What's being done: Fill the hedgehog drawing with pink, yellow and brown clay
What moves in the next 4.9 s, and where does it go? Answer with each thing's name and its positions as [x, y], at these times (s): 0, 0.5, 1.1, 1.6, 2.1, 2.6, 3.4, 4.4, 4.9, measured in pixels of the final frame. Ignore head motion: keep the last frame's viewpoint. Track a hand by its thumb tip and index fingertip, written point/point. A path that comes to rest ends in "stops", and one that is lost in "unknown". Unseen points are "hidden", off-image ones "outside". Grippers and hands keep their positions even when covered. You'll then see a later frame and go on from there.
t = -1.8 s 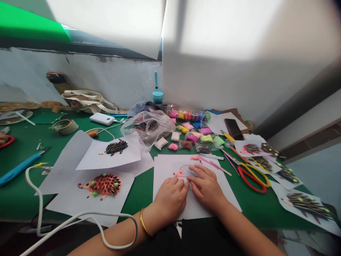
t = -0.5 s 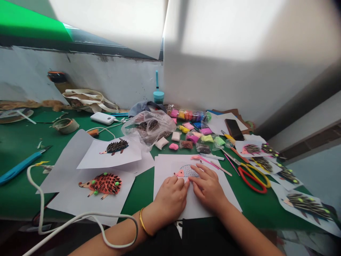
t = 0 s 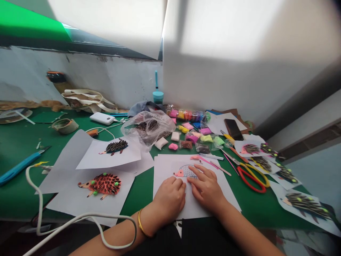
small paper with blue hedgehog drawing: [187, 173] [187, 173] [187, 173] [186, 172] [181, 170] [178, 170] stops
left hand: [184, 193]/[185, 190] [183, 194]/[185, 190] [182, 190]/[183, 187] [183, 192]/[186, 187] [191, 202]/[190, 193] [191, 204]/[193, 196] stops
right hand: [194, 184]/[187, 181] [193, 184]/[186, 181] [213, 171]/[210, 170] [210, 178]/[206, 175] [202, 181]/[197, 179] [205, 180]/[200, 177] [205, 184]/[199, 180] [208, 188]/[201, 184] [203, 192]/[199, 188]

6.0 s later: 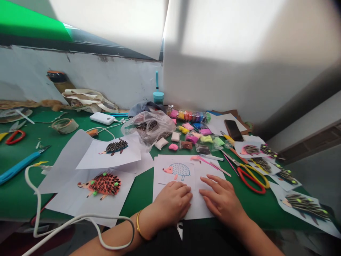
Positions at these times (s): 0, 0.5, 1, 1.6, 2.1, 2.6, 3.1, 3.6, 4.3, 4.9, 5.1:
left hand: [191, 204]/[193, 197] [190, 205]/[193, 197] [189, 203]/[190, 199] [189, 202]/[189, 200] [184, 192]/[182, 176] [186, 194]/[184, 178] [186, 199]/[184, 191] stops
right hand: [205, 195]/[199, 191] [203, 190]/[200, 189] [188, 175]/[185, 178] [188, 176]/[182, 177] [193, 180]/[188, 178] [193, 180]/[188, 181] [192, 181]/[188, 182] [191, 183]/[185, 179] stops

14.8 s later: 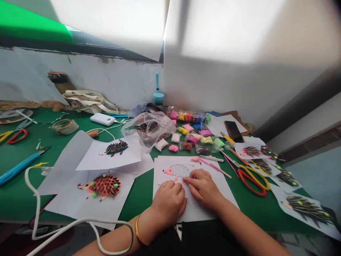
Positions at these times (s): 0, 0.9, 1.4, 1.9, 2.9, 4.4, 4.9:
right hand: [190, 185]/[183, 181] [190, 187]/[182, 184] [191, 185]/[182, 181] [189, 184]/[182, 181] [182, 183]/[176, 179] [184, 182]/[177, 177] [190, 183]/[183, 180]

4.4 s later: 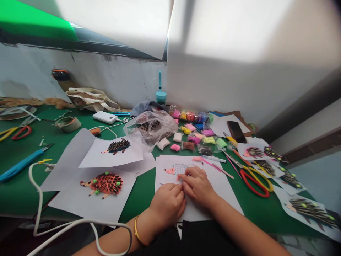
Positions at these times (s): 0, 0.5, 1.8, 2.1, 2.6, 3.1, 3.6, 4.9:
brown clay packet: [188, 146] [188, 146] [188, 146] [188, 146] [188, 146] [188, 146] [187, 145] [191, 176]
left hand: [184, 199]/[185, 194] [184, 199]/[185, 196] [184, 200]/[186, 193] [184, 200]/[186, 194] [188, 197]/[186, 193] [195, 187]/[189, 186] [183, 175]/[185, 176] [189, 176]/[183, 180]
right hand: [186, 181]/[179, 176] [192, 182]/[185, 179] [206, 168]/[202, 163] [204, 163]/[203, 165] [201, 164]/[201, 168] [189, 182]/[194, 193] [190, 149]/[190, 142] [194, 179]/[190, 170]

